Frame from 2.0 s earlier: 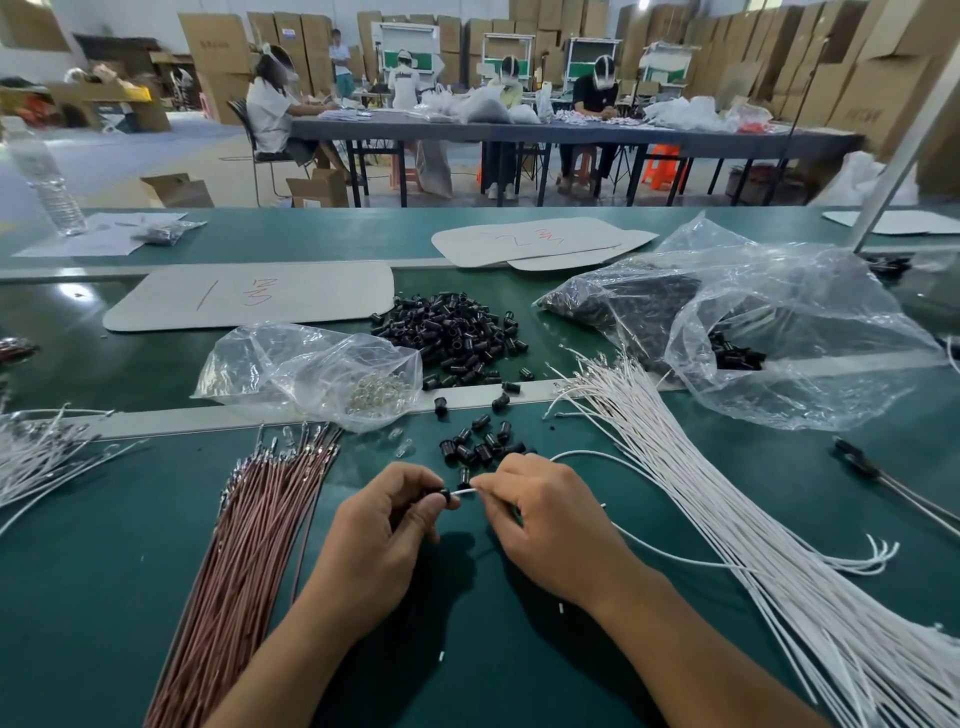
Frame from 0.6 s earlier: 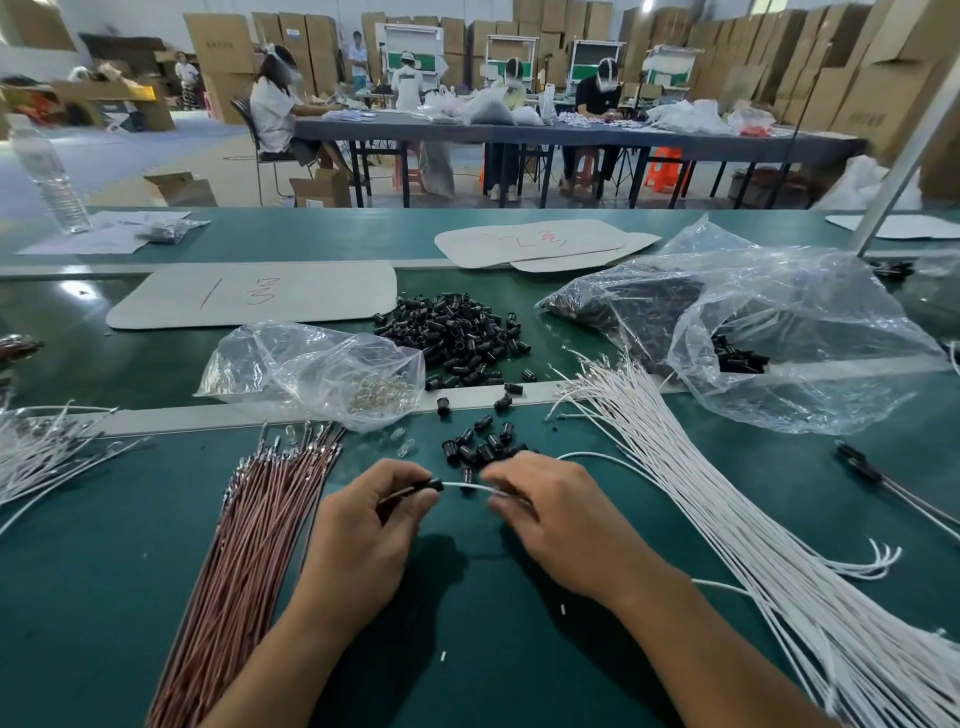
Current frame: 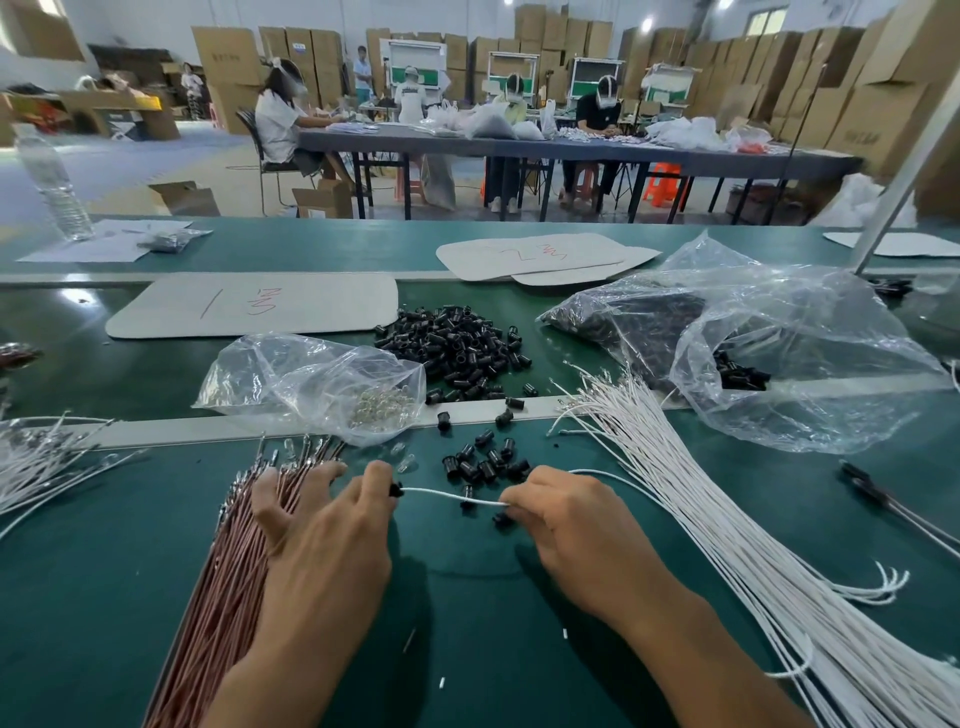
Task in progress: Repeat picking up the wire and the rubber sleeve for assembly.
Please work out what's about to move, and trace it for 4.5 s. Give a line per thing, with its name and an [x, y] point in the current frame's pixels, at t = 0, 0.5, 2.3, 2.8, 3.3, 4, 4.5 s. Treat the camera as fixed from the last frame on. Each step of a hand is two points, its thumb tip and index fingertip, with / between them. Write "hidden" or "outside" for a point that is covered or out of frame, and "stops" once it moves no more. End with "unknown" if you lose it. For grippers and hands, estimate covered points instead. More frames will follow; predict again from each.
white wire: [473, 501] [451, 512] [325, 621] [92, 329] [395, 321] [353, 476] [346, 482]
black rubber sleeve: [396, 489] hidden hidden [120, 417] [326, 443] [443, 508] [447, 509]
left hand: [375, 511]/[395, 494] [374, 583]/[401, 527] [296, 450]/[299, 433] [97, 421]/[126, 400] [342, 446]/[329, 424] [448, 523]/[457, 504] [444, 523]/[459, 507]
right hand: [509, 499]/[498, 504] [498, 509]/[462, 462] [397, 639]/[420, 634] unknown

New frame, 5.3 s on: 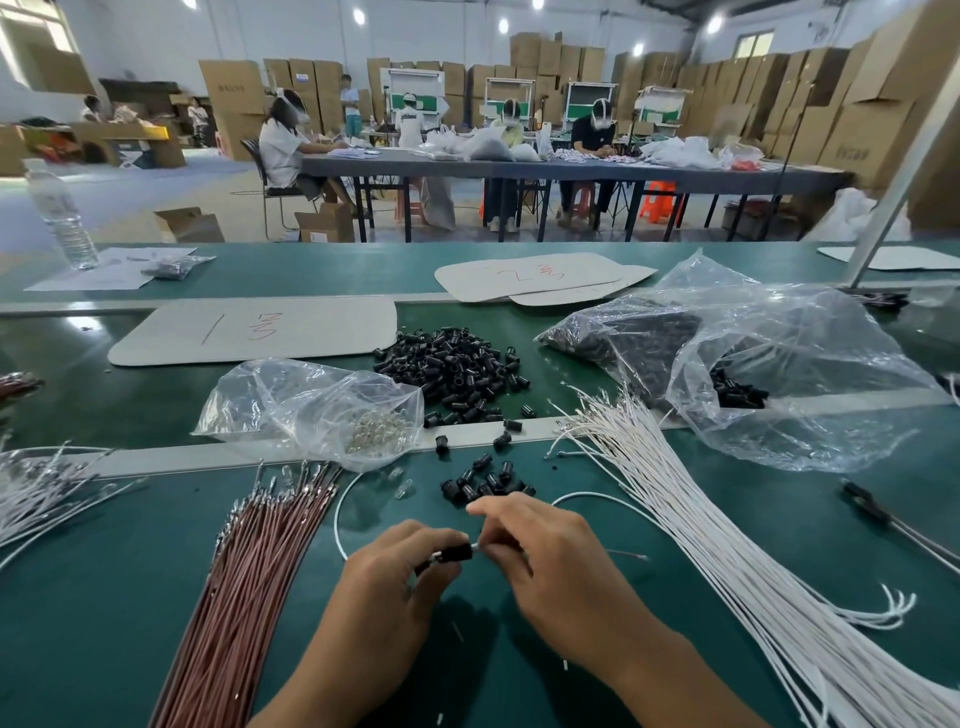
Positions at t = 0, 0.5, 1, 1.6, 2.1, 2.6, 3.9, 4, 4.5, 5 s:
white wire: [338, 518] [321, 523] [315, 528] [327, 524] [324, 523] [323, 536] [307, 559] [303, 564] [298, 572] [293, 578]
black rubber sleeve: [454, 554] [434, 547] [414, 534] [433, 539] [418, 539] [449, 563] [449, 565] [438, 556] [438, 553] [418, 543]
brown wire: [420, 567] [431, 551] [442, 535] [295, 616] [285, 625] [289, 638] [297, 657] [287, 663] [274, 681] [273, 680]
left hand: [453, 569]/[472, 545] [430, 570]/[443, 552] [409, 543]/[418, 541] [434, 553]/[443, 538] [430, 555]/[437, 545] [449, 571]/[468, 529] [460, 578]/[482, 530] [452, 567]/[466, 519] [446, 565]/[460, 518] [431, 549]/[445, 522]
right hand: [486, 537]/[462, 501] [472, 555]/[449, 503] [486, 541]/[467, 502] [461, 557]/[461, 520] [533, 507]/[521, 503] [519, 522]/[508, 528] [473, 550]/[469, 528] [484, 542]/[482, 508] [487, 544]/[478, 498] [485, 550]/[486, 527]

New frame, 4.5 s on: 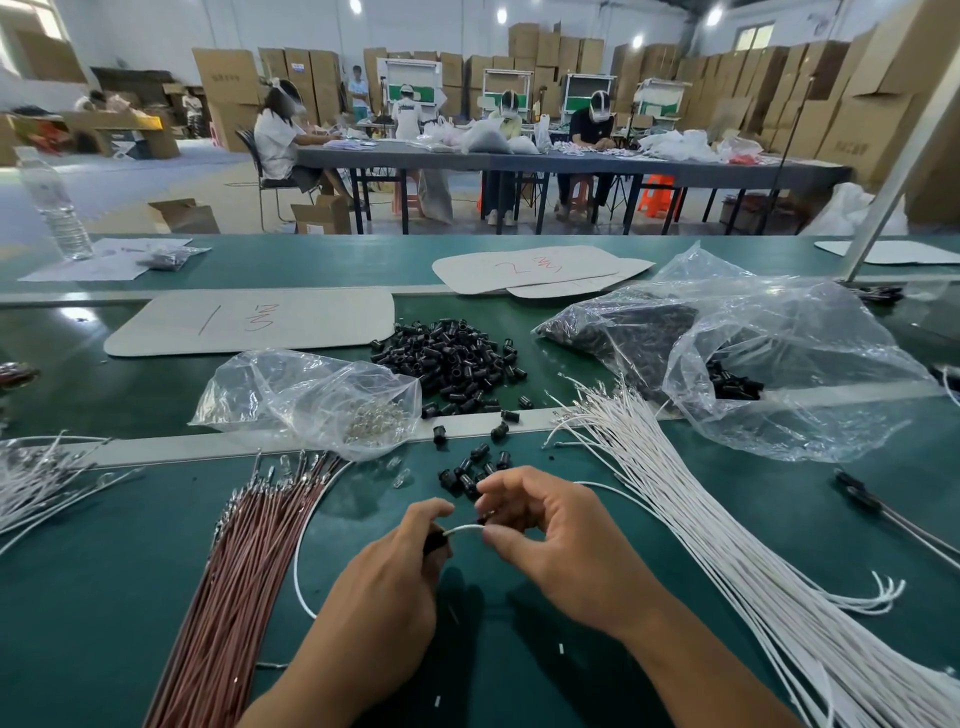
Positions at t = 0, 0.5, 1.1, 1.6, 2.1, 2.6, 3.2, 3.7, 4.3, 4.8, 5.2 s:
white wire: [295, 558] [291, 564] [289, 566] [276, 588] [286, 559] [283, 555] [301, 524] [300, 535] [289, 546] [287, 553] [286, 555]
black rubber sleeve: [435, 540] [415, 531] hidden hidden hidden hidden hidden hidden hidden hidden hidden
small clear bulb: hidden hidden hidden hidden hidden hidden [458, 527] [456, 521] [462, 518] [458, 521] [476, 505]
left hand: [443, 552]/[456, 506] [428, 537]/[441, 509] [440, 555]/[461, 511] [445, 572]/[478, 494] [441, 524]/[436, 515] [402, 520]/[415, 520] [445, 549]/[449, 551] [435, 543]/[443, 523] [440, 536]/[445, 531] [458, 549]/[452, 555] [443, 546]/[457, 530]
right hand: [483, 532]/[475, 486] [481, 538]/[482, 515] [498, 516]/[475, 515] [486, 527]/[460, 527] [451, 472]/[435, 469] [428, 473]/[409, 470] [461, 541]/[448, 525] [458, 534]/[453, 527] [461, 523]/[445, 496] [463, 521]/[449, 509] [481, 508]/[471, 496]

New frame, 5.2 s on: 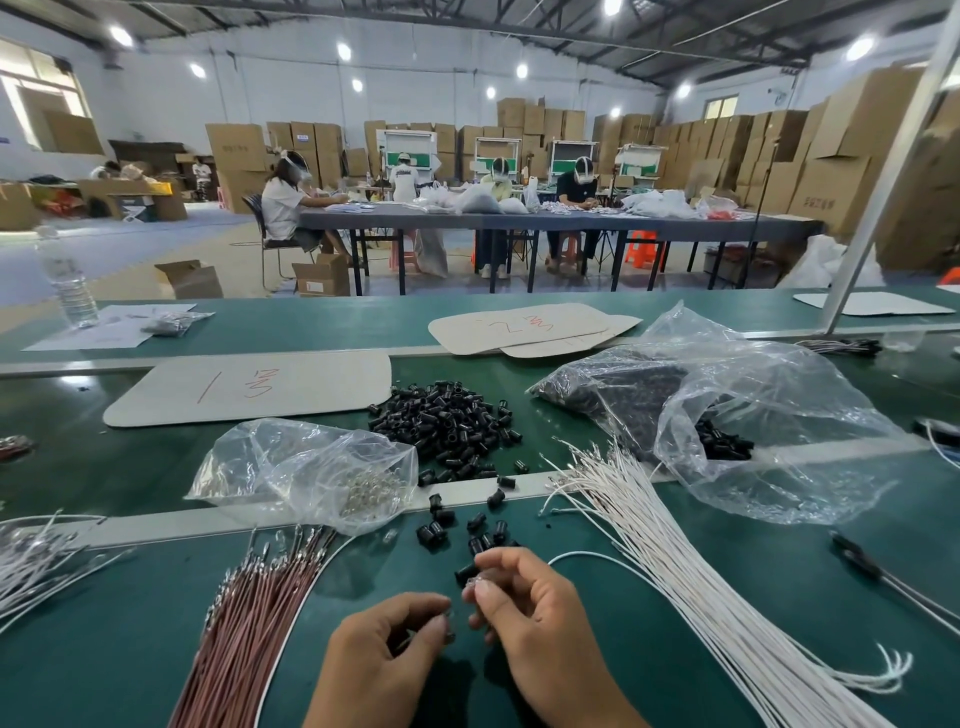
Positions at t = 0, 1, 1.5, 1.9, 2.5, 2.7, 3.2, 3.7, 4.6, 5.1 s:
white wire: [281, 645] [275, 655] [273, 662] [272, 669] [272, 674] [271, 673] [272, 675] [269, 685] outside outside
small clear bulb: [474, 584] [452, 605] [449, 614] [453, 608] [453, 609] [454, 608] [454, 603] [439, 567] [430, 579] [434, 588]
left hand: [441, 630]/[455, 612] [438, 615]/[449, 622] [439, 622]/[451, 626] [445, 622]/[459, 617] [444, 623]/[464, 612] [442, 621]/[462, 611] [447, 618]/[465, 613] [430, 606]/[437, 575] [442, 618]/[448, 603] [446, 622]/[448, 613]
right hand: [480, 587]/[469, 574] [458, 600]/[448, 590] [460, 603]/[447, 597] [458, 605]/[447, 593] [462, 608]/[448, 598] [462, 603]/[450, 593] [459, 599]/[447, 586] [441, 612]/[449, 579] [457, 587]/[459, 574] [440, 609]/[444, 611]

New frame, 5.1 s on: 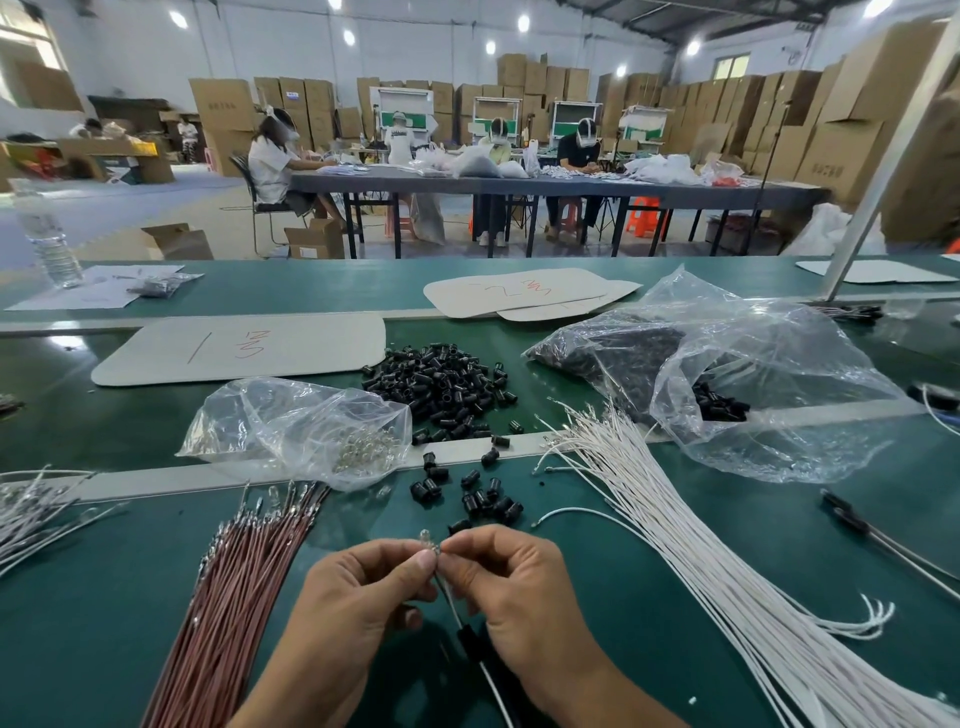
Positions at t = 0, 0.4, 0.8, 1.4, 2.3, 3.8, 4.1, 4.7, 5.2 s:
white wire: [494, 691] [488, 690] [490, 693] [490, 696] outside [343, 689] hidden hidden hidden
black rubber sleeve: [470, 642] [466, 645] [467, 648] [471, 652] hidden [422, 560] [440, 561] [439, 547] [448, 533]
brown wire: hidden hidden hidden hidden [407, 677] [453, 538] hidden hidden hidden
small clear bulb: [426, 539] [422, 540] [426, 542] [426, 542] hidden [494, 526] [465, 552] [468, 538] [471, 526]
left hand: [438, 571]/[440, 563] [435, 571]/[437, 565] [438, 572]/[442, 568] [437, 570]/[444, 570] [454, 606]/[451, 622] [416, 575]/[431, 582] [432, 574]/[450, 579] [436, 571]/[453, 559] [445, 567]/[452, 576]
right hand: [432, 559]/[436, 560] [436, 562]/[432, 558] [437, 561]/[433, 561] [438, 565]/[432, 565] [449, 603]/[437, 592] [494, 528]/[485, 527] [469, 547]/[460, 549] [463, 543]/[441, 516] [453, 551]/[448, 524]

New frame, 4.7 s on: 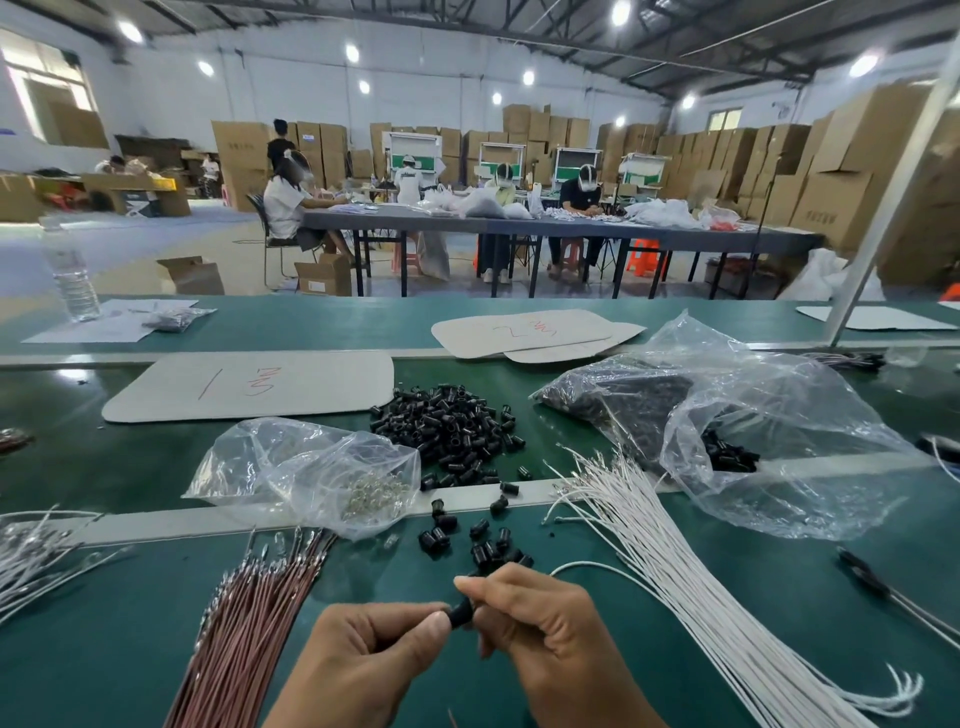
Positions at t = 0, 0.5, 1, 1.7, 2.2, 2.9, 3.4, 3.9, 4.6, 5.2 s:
white wire: hidden hidden [613, 673] [783, 632] [931, 596] stops
black rubber sleeve: [461, 611] [467, 593] [816, 392] [870, 570] stops
brown wire: hidden hidden [754, 548] [862, 587] [927, 610] stops
white wire: [653, 590] [653, 590] [653, 590] [653, 590] [653, 590] [559, 553] [481, 560] [406, 614] [543, 566] [522, 600]
left hand: [449, 630]/[466, 616] [457, 623]/[464, 633] [443, 622]/[453, 645] [449, 639]/[447, 663] [434, 636]/[436, 652] [413, 634]/[411, 628] [555, 672]/[560, 663] [388, 573]/[397, 588] [383, 575]/[369, 549] [412, 544]/[412, 521]
right hand: [476, 599]/[454, 569] [466, 607]/[461, 578] [833, 402]/[782, 384] [900, 618]/[893, 585] [647, 573]/[641, 569] [563, 549]/[562, 566] [482, 607]/[468, 582] [437, 574]/[436, 583] [522, 567]/[528, 563] [515, 588]/[513, 598]

